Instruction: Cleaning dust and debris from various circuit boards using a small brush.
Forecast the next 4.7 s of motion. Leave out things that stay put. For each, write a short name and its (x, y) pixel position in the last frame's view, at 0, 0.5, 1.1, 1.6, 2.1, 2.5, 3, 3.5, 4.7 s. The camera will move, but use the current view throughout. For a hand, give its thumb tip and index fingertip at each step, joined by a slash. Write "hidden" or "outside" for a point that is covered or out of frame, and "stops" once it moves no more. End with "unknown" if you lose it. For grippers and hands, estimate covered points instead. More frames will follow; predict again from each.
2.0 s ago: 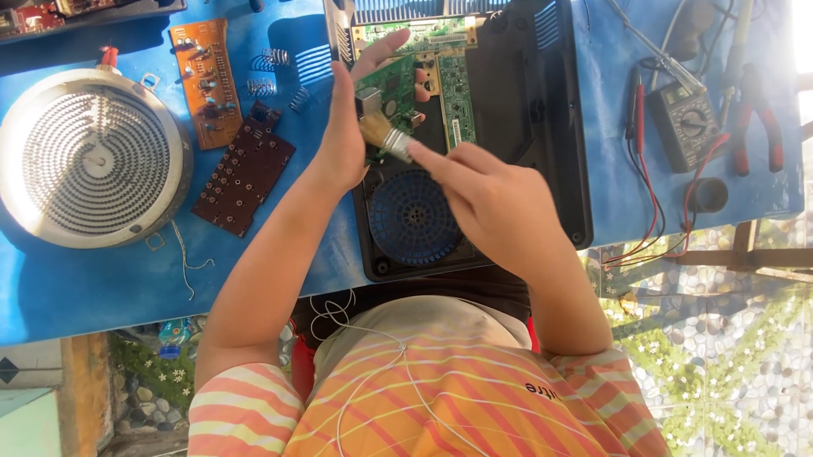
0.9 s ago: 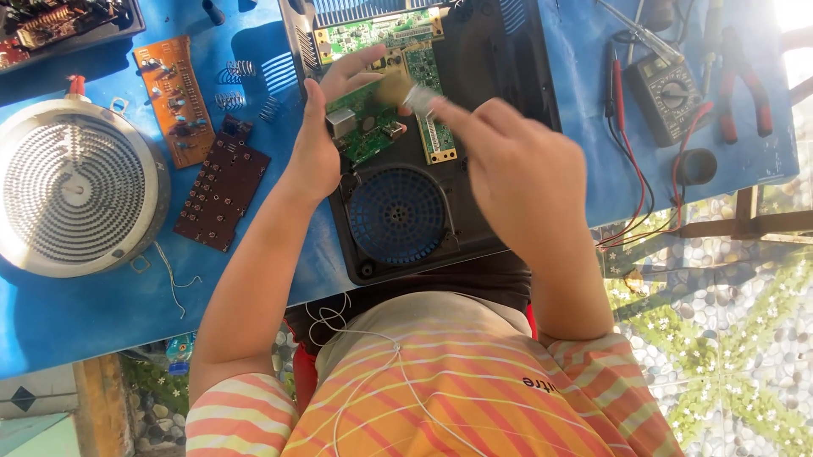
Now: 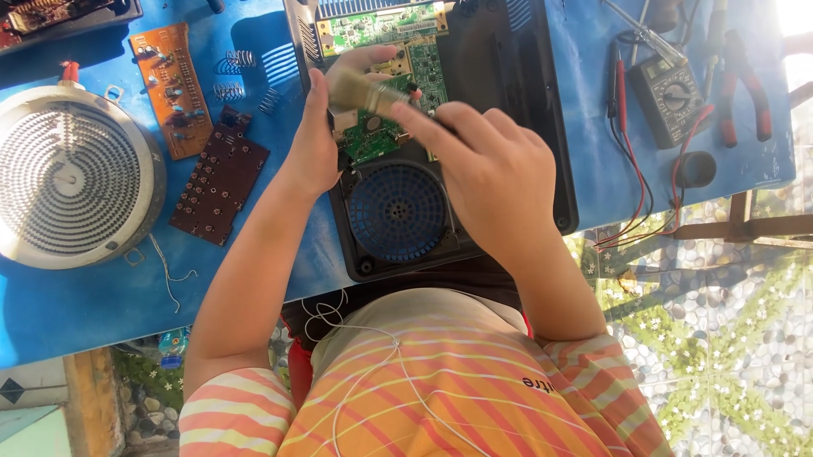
square green circuit board: (371, 122) (356, 103) (350, 94) (336, 100) (306, 95) (311, 96) (311, 95) (308, 96) (323, 104)
small paintbrush: (387, 103) (423, 122) (381, 133) (397, 104) (392, 141) (415, 112) (375, 148) (365, 165) (361, 158)
left hand: (309, 75)/(389, 59) (293, 69)/(371, 41) (294, 67)/(364, 41) (265, 74)/(339, 44) (233, 90)/(292, 45) (236, 87)/(296, 45) (243, 84)/(303, 47) (241, 84)/(303, 49) (259, 86)/(320, 53)
right hand: (461, 119)/(405, 101) (471, 151)/(432, 121) (427, 162)/(394, 137) (439, 151)/(398, 123) (432, 163)/(398, 146) (446, 139)/(427, 129) (416, 169)/(395, 158) (413, 183)/(389, 170) (414, 165)/(386, 147)

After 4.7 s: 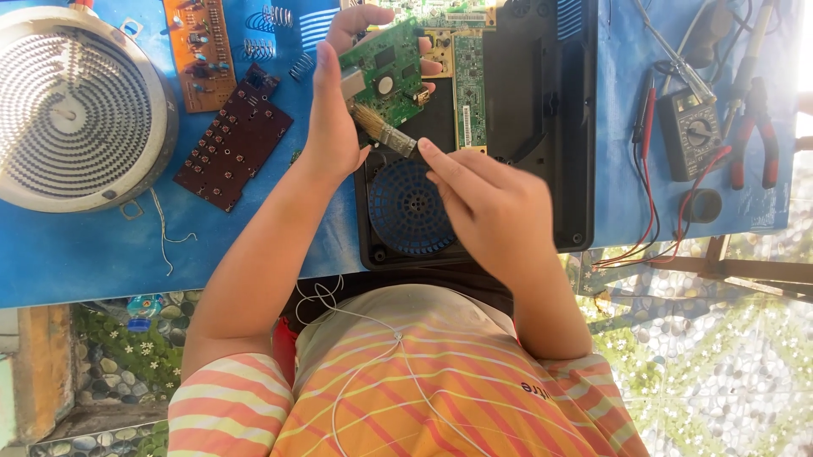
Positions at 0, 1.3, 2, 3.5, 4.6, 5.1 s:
square green circuit board: (381, 80) (382, 81) (377, 76) (378, 77) (398, 100) (403, 112)
small paintbrush: (401, 143) (469, 105) (443, 123) (407, 131) (452, 102) (444, 93)
left hand: (323, 49)/(386, 25) (334, 54)/(390, 22) (319, 43)/(382, 19) (317, 42)/(389, 17) (343, 65)/(418, 28) (344, 80)/(426, 35)
right hand: (454, 160)/(432, 137) (492, 137)/(488, 109) (468, 161)/(461, 131) (448, 164)/(427, 136) (502, 138)/(470, 104) (509, 123)/(464, 97)

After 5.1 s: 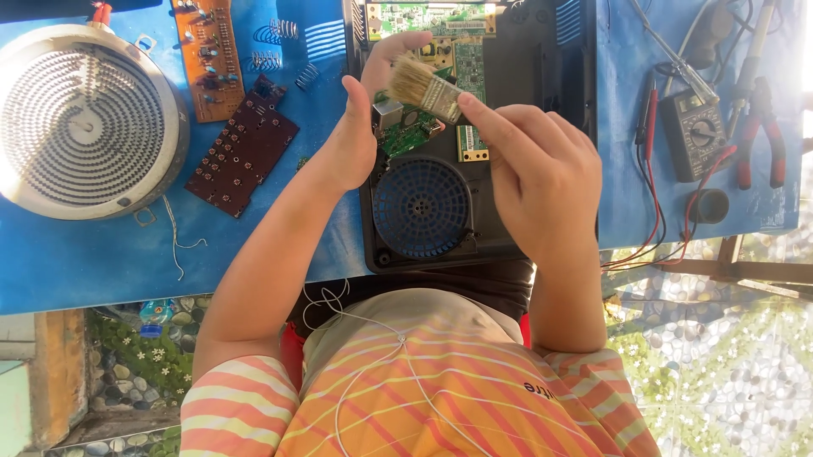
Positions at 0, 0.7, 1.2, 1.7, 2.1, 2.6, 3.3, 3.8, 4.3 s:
square green circuit board: (404, 118) (402, 109) (400, 105) (391, 93) (383, 90) (381, 87) (379, 83) (382, 89) (387, 92)
small paintbrush: (443, 99) (461, 69) (495, 63) (446, 97) (400, 148) (441, 156) (449, 143) (474, 104) (444, 109)
left hand: (346, 89)/(425, 44) (338, 79)/(419, 40) (337, 78)/(411, 35) (327, 68)/(396, 32) (318, 63)/(388, 28) (309, 54)/(380, 25) (305, 49)/(379, 22) (313, 54)/(384, 27) (322, 58)/(392, 25)
right hand: (508, 127)/(463, 103) (524, 101)/(482, 68) (523, 114)/(505, 73) (480, 146)/(460, 108) (449, 180)/(421, 148) (474, 183)/(452, 158) (482, 172)/(468, 147) (494, 142)/(489, 113) (480, 148)/(466, 116)

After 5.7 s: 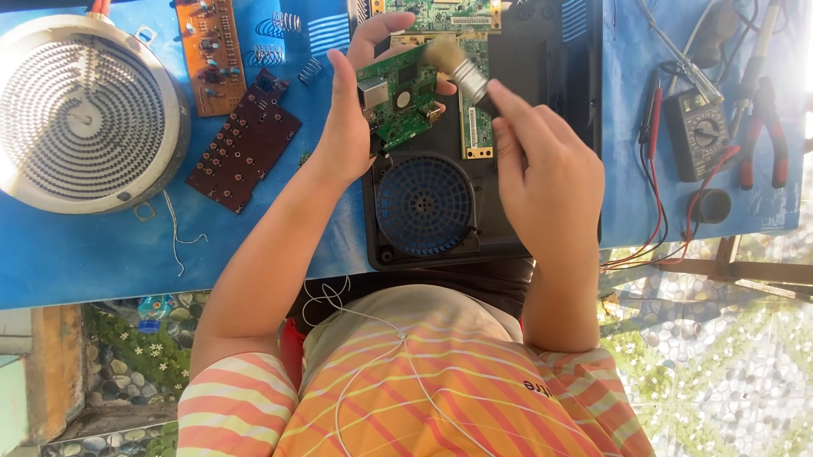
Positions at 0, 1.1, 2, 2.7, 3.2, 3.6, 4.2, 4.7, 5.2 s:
square green circuit board: (398, 96) (391, 85) (372, 74) (413, 105) (426, 137) (413, 118) stops
small paintbrush: (473, 83) (461, 90) (464, 112) (428, 184) (540, 100) (471, 97) (414, 145) (445, 139) (420, 168)
left hand: (339, 63)/(415, 27) (318, 49)/(399, 11) (291, 37)/(378, 4) (346, 64)/(418, 31) (360, 84)/(453, 39) (357, 54)/(462, 60) (352, 56)/(434, 43) (359, 62)/(428, 46) (358, 59)/(429, 45)
right hand: (500, 126)/(484, 92) (516, 116)/(478, 90) (522, 122)/(479, 110) (472, 149)/(434, 114) (471, 121)/(471, 145) (456, 108)/(464, 95) (448, 176)/(424, 145) (468, 190)/(444, 153) (460, 189)/(441, 161)

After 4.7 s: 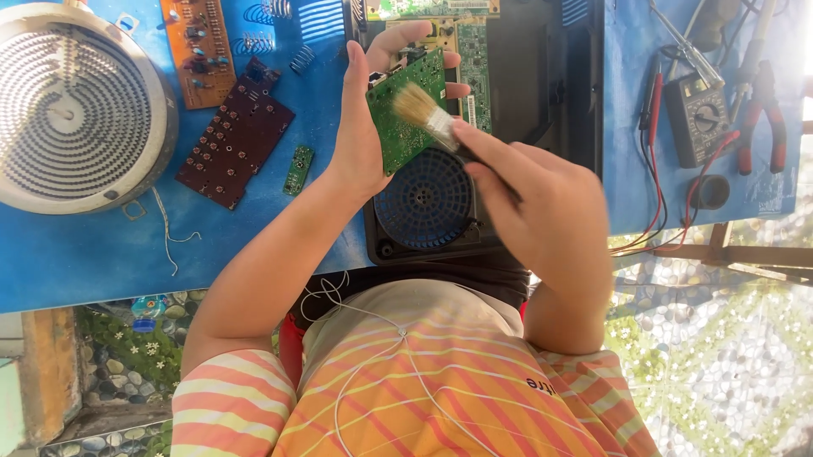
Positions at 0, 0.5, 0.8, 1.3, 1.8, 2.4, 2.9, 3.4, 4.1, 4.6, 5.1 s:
square green circuit board: (406, 110) (408, 109) (411, 114) (408, 112) (405, 111) (418, 121) (414, 125) (417, 120) (409, 114) (419, 127) (412, 115)
small paintbrush: (443, 128) (418, 159) (451, 150) (426, 142) (476, 64) (439, 114) (510, 83) (458, 131) (443, 146) (463, 120) (447, 149)
left hand: (352, 49)/(424, 30) (351, 45)/(425, 29) (358, 45)/(426, 32) (356, 41)/(425, 36) (357, 39)/(427, 34) (378, 40)/(445, 48) (390, 47)/(451, 60) (390, 48)/(441, 57) (385, 57)/(432, 51) (396, 60)/(445, 53) (385, 58)/(430, 46)
right hand: (468, 181)/(442, 143) (459, 180)/(439, 152) (490, 155)/(462, 148) (475, 128)/(443, 127) (537, 77)/(492, 60) (520, 106)/(467, 99) (567, 106)/(515, 86) (531, 143)/(482, 121) (480, 176)/(459, 144) (486, 172)/(471, 134) (477, 185)/(465, 146)

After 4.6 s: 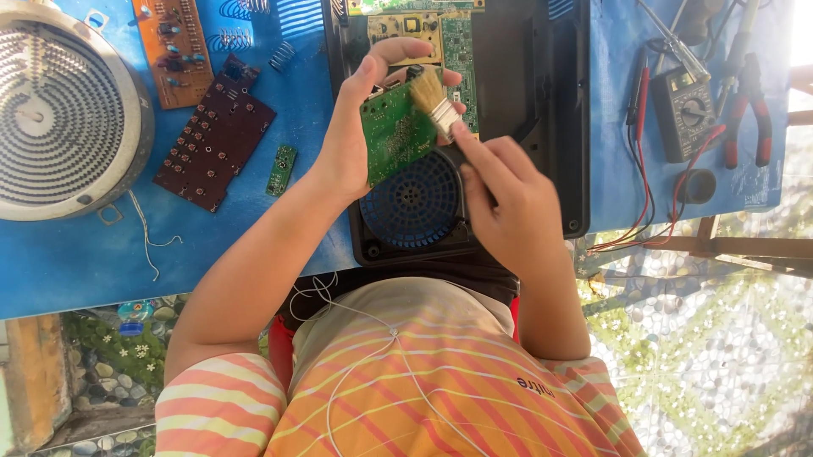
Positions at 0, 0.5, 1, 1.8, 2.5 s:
square green circuit board: (399, 128) (391, 116) (392, 114) (385, 108) (429, 142)
small paintbrush: (446, 119) (429, 150) (402, 155) (420, 161) (455, 144)
left hand: (371, 59)/(424, 51) (360, 57)/(408, 44) (356, 64)/(396, 38) (332, 56)/(376, 22) (381, 69)/(424, 54)
right hand: (470, 172)/(454, 134) (461, 186)/(448, 146) (439, 193)/(422, 150) (456, 197)/(431, 164) (424, 177)/(455, 130)

